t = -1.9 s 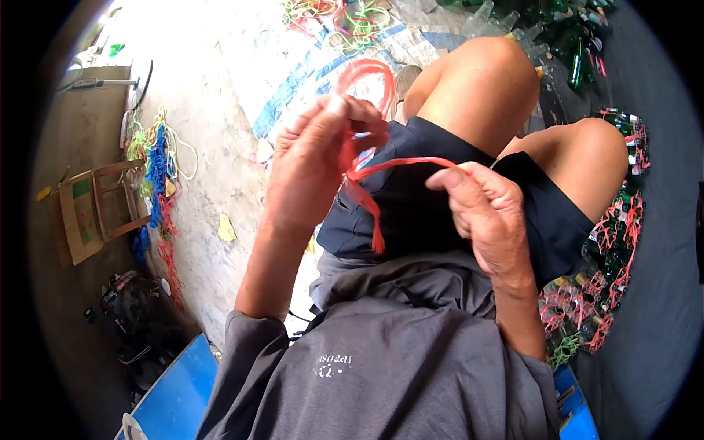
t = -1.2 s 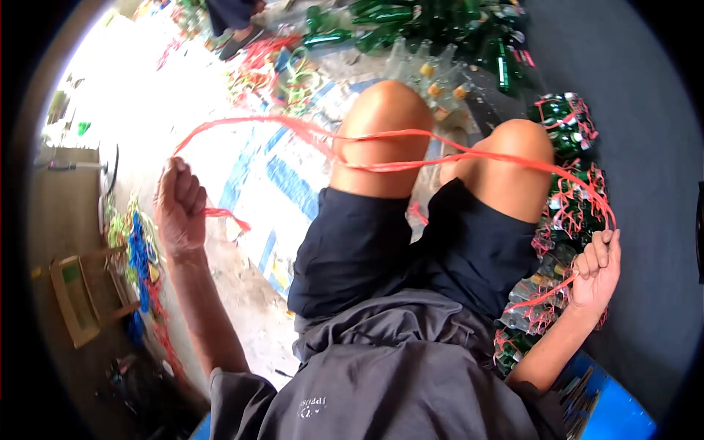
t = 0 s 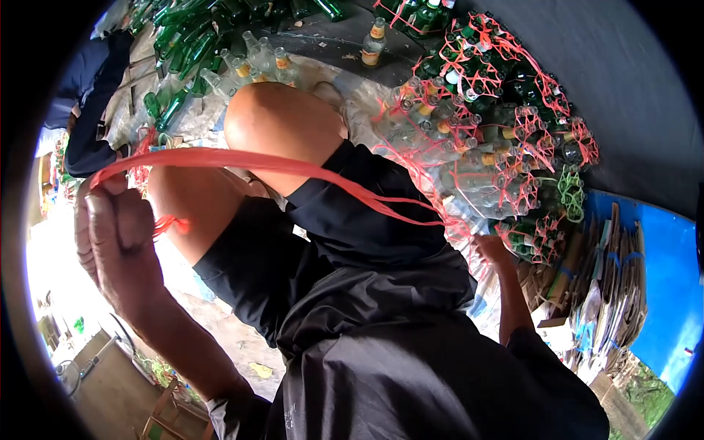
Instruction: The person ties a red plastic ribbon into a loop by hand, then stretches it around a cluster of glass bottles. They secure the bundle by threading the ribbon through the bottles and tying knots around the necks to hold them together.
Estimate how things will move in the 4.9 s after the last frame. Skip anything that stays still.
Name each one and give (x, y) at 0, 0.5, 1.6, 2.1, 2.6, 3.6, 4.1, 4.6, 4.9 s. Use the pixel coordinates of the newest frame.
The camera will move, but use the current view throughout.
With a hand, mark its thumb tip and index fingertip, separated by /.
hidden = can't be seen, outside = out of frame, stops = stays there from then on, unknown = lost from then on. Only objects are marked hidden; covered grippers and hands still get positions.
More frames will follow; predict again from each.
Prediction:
red plastic ribbon: (303, 169) (367, 178) (302, 214) (395, 199) (274, 215) (271, 222) (226, 258) (250, 281) (264, 302)
left hand: (93, 195)/(118, 174) (325, 209)/(323, 189) (245, 241)/(239, 235) (273, 255)/(267, 244) (231, 236)/(228, 231) (213, 256)/(210, 249) (253, 287)/(239, 285) (262, 307)/(255, 298) (267, 322)/(260, 320)
right hand: (474, 235)/(475, 244) (372, 210)/(387, 83) (343, 228)/(337, 196) (285, 258)/(267, 223) (318, 206)/(323, 203) (340, 203)/(349, 199) (266, 297)/(220, 251) (272, 311)/(256, 281) (279, 329)/(283, 309)

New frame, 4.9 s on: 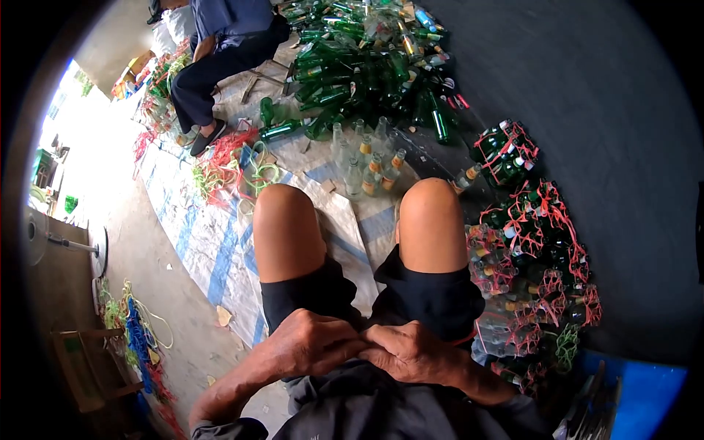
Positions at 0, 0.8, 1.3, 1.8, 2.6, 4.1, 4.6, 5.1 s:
red plastic ribbon: (363, 333) (411, 326) (395, 317) (380, 294) (385, 199) (356, 125) (348, 147) (327, 164)
left hand: (360, 347)/(351, 344) (395, 338)/(398, 330) (387, 326)/(383, 320) (352, 300)/(353, 298) (324, 189)/(329, 186) (316, 129)/(313, 134) (314, 156)/(311, 162) (322, 170)/(321, 174)
right hand: (363, 356)/(375, 344) (416, 332)/(421, 335) (402, 319)/(403, 318) (397, 295)/(400, 296) (444, 220)/(442, 225) (395, 123)/(397, 126) (388, 141)/(389, 144) (388, 153)/(389, 154)

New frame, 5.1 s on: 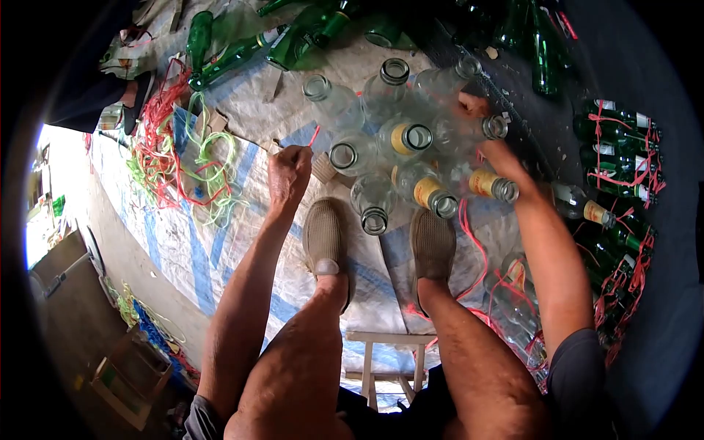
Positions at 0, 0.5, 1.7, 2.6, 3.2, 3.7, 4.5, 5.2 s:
red plastic ribbon: (315, 135) (325, 146) (370, 218) (387, 220) (405, 213) (415, 206) (430, 210) (437, 209)
left hand: (306, 150)/(306, 154) (324, 168)/(328, 171) (373, 222)/(375, 232) (400, 230)/(403, 237) (428, 222)/(431, 231) (433, 214)/(441, 221) (435, 210)/(434, 226) (431, 206)/(435, 215)
right hand: (448, 107)/(450, 108) (471, 147)/(471, 148) (462, 192)/(461, 189) (457, 211)/(456, 219) (452, 232)/(453, 240) (427, 245)/(427, 250) (441, 221)/(441, 216) (452, 199)/(449, 205)

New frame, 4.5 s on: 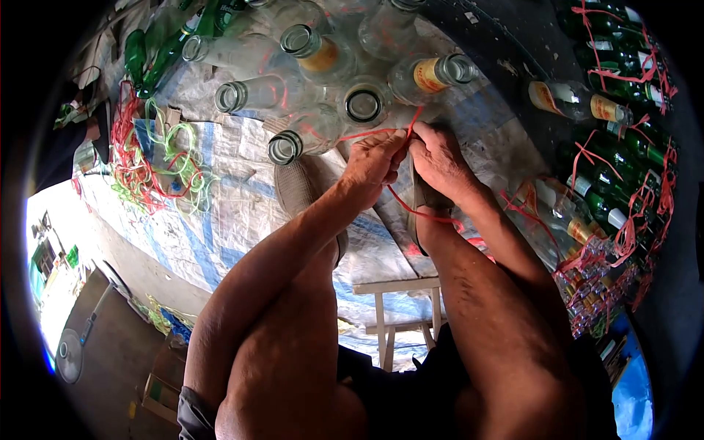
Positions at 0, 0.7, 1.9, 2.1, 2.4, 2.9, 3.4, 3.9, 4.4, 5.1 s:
red plastic ribbon: (396, 131) (403, 127) (389, 139) (387, 140) (379, 145) (375, 148) (384, 145) (382, 140) (389, 137) (392, 130)
left hand: (402, 130)/(404, 148) (394, 126)/(405, 136) (365, 136)/(369, 147) (363, 138)/(367, 148) (356, 140)/(360, 153) (352, 143)/(354, 156) (371, 144)/(373, 158) (374, 144)/(378, 148) (377, 140)/(380, 147) (382, 136)/(385, 150)
right hand: (413, 141)/(413, 136) (417, 111)/(416, 120) (416, 120)/(417, 122) (414, 123)/(415, 126) (409, 130)/(413, 134) (403, 134)/(411, 138) (409, 134)/(411, 135) (398, 124)/(407, 112) (399, 118)/(407, 111) (404, 112)/(411, 108)

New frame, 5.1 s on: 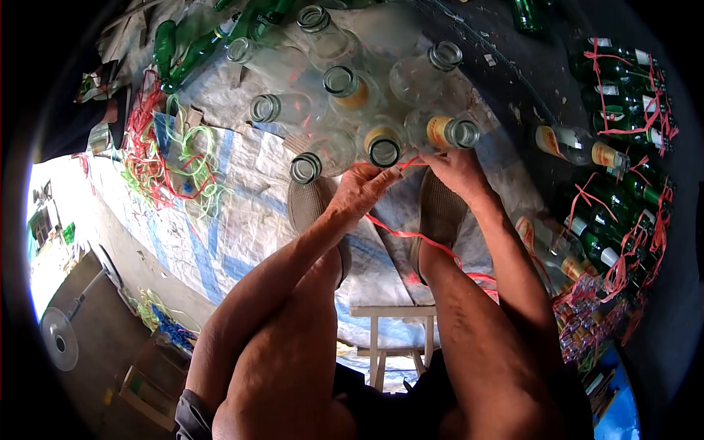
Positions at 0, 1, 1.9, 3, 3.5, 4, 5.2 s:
red plastic ribbon: (407, 164) (412, 163) (425, 160) (432, 158) (432, 158) (437, 155) (444, 152)
left hand: (398, 169)/(399, 183) (406, 165)/(398, 179) (422, 159)/(424, 173) (426, 167)/(429, 177) (426, 173)/(428, 178) (433, 165)/(438, 162) (443, 160)/(439, 158)
right hand: (420, 149)/(426, 145) (427, 160)/(425, 169) (441, 153)/(442, 161) (450, 147)/(462, 161) (449, 146)/(451, 156) (453, 144)/(452, 151) (459, 139)/(455, 146)

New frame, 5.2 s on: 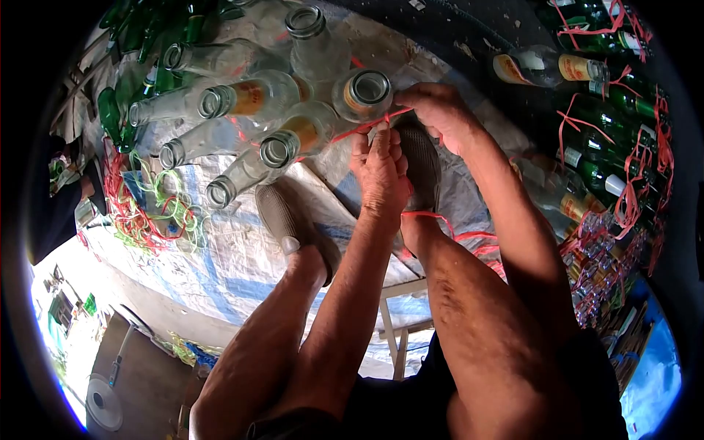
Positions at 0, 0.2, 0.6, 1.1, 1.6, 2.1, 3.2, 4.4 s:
red plastic ribbon: (386, 117) (386, 117) (390, 117) (384, 117) (389, 114) (375, 123) (356, 131) (351, 134)
left hand: (386, 125)/(382, 124) (387, 125)/(382, 121) (394, 123)/(390, 116) (384, 118)/(386, 130) (391, 119)/(388, 115) (398, 113)/(394, 122) stops
right hand: (399, 97)/(399, 106) (403, 98)/(401, 105) (407, 95)/(410, 101) (412, 89)/(417, 91) (413, 87)/(414, 91) (397, 87)/(410, 102) (393, 101)/(394, 109) (417, 109)/(420, 112)

